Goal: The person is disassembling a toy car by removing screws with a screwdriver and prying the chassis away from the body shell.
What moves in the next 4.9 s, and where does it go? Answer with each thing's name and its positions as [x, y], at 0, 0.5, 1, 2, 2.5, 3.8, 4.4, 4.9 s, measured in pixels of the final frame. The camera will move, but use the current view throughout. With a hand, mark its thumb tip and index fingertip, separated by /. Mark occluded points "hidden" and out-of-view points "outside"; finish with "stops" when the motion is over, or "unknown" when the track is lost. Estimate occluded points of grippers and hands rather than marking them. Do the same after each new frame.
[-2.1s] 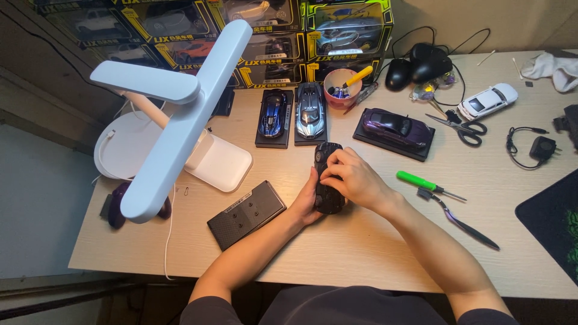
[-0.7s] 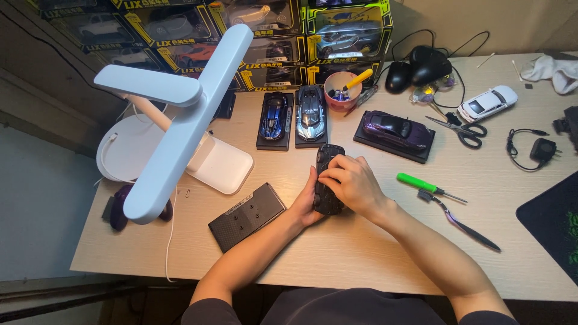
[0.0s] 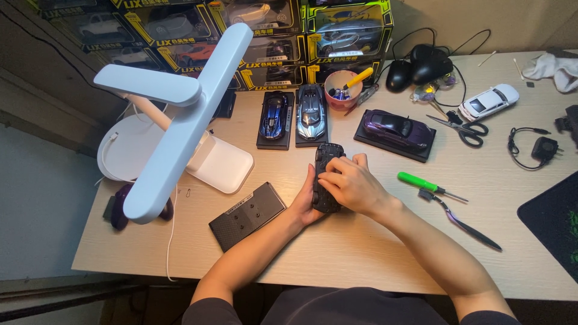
green-handled screwdriver: [433, 187] [433, 187] [416, 171] [367, 162] [372, 161] [379, 166] [391, 165] [388, 164]
right hand: [320, 179]/[326, 182] [383, 153]/[383, 153] [414, 169]/[418, 176] [372, 170]/[364, 157] [373, 172]/[366, 160] [369, 164]/[376, 153] [360, 168]/[382, 161] [364, 171]/[370, 153]

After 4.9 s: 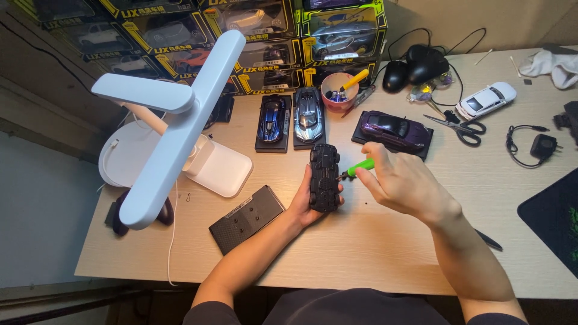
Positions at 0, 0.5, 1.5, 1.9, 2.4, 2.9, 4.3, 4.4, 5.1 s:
right hand: [360, 172]/[367, 154] [351, 174]/[370, 163] [357, 179]/[364, 171] [361, 170]/[379, 171] [355, 168]/[380, 165] [366, 166]/[377, 159] [365, 175]/[376, 164] [362, 171]/[382, 163] [363, 169]/[385, 164]

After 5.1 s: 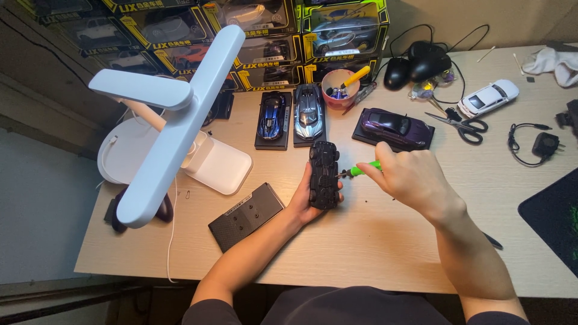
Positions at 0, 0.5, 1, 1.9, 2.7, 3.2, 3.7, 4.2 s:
right hand: [364, 167]/[386, 162] [362, 174]/[370, 161] [364, 178]/[374, 166] [364, 179]/[372, 168] [361, 173]/[369, 165] [362, 173]/[369, 166] [366, 174]/[373, 165] [366, 168]/[365, 159]

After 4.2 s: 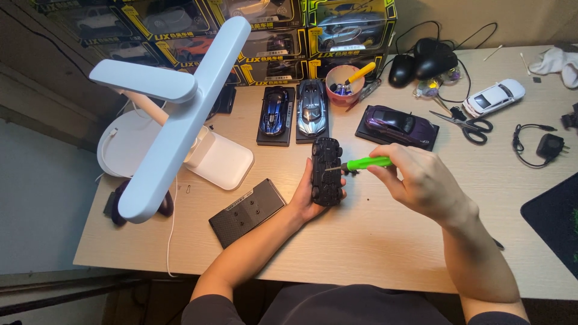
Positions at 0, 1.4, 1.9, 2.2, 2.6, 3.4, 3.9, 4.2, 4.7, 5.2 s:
green-handled screwdriver: [356, 164] [350, 169] stops
right hand: [371, 167]/[370, 158] [358, 174]/[363, 159] [358, 180]/[364, 169] [349, 176]/[368, 162] [359, 178]/[368, 174] [353, 176]/[364, 160] [357, 171]/[378, 169] [360, 175]/[369, 164] [355, 178]/[378, 171] [359, 179]/[367, 159]

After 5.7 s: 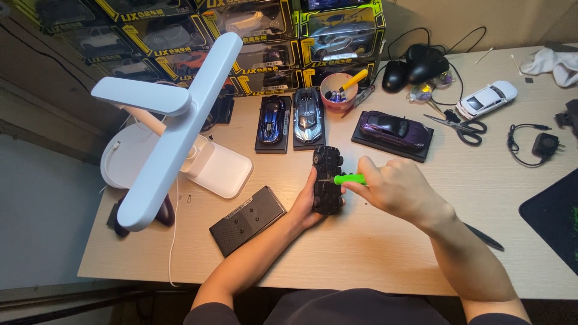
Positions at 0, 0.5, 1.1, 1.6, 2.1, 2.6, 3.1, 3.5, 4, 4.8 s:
green-handled screwdriver: [343, 180] [343, 178] [340, 179] [340, 177] [339, 178] [339, 181] [341, 182] [341, 181] [341, 185] [404, 155]
left hand: [313, 168]/[342, 179] [313, 167]/[341, 177] [313, 166]/[342, 179] [312, 166]/[342, 178] [313, 167]/[340, 179] [314, 167]/[341, 180] [315, 167]/[342, 180] [316, 167]/[341, 180] [317, 167]/[342, 180] [302, 164]/[332, 170]
right hand: [347, 185]/[368, 176] [350, 183]/[359, 172] [347, 183]/[354, 174] [348, 188]/[353, 171] [342, 184]/[362, 174] [349, 189]/[357, 180] [346, 185]/[370, 179] [346, 186]/[362, 173] [354, 193]/[364, 184] [420, 157]/[416, 149]

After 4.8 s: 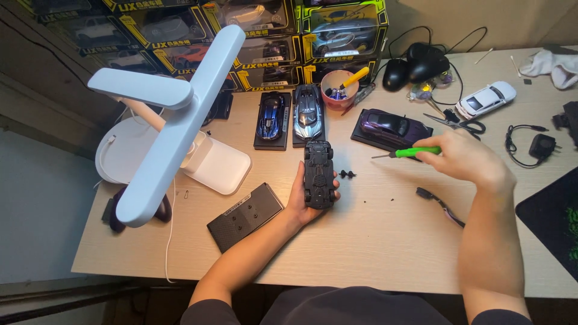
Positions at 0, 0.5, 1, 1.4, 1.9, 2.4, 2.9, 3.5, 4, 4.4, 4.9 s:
toy car with black underside: [319, 175] [320, 174] [319, 174] [319, 174] [320, 174] [326, 178] [332, 183] stops
green-handled screwdriver: [406, 153] [362, 160] stops
tiny black screw: [365, 201] [365, 201] [365, 201] [363, 188] [360, 171] [357, 155] [347, 153] [350, 154] [352, 152] [351, 149] [343, 155]
left hand: [301, 160]/[332, 167] [302, 160]/[332, 167] [301, 159]/[331, 167] [301, 159]/[331, 167] [302, 160]/[332, 168] [310, 162]/[340, 173] [316, 165]/[346, 179] [317, 165]/[346, 180] [317, 165]/[345, 179] [318, 167]/[347, 181] [320, 169]/[348, 184]
right hand: [419, 155]/[415, 147] [374, 168]/[375, 159] [371, 198]/[368, 198] [365, 191]/[369, 194] [366, 196]/[363, 198] [362, 158]/[365, 157] [353, 153]/[352, 152] [353, 156]/[352, 154] [357, 153]/[355, 147] [356, 148]/[356, 146] [347, 154]/[346, 151]

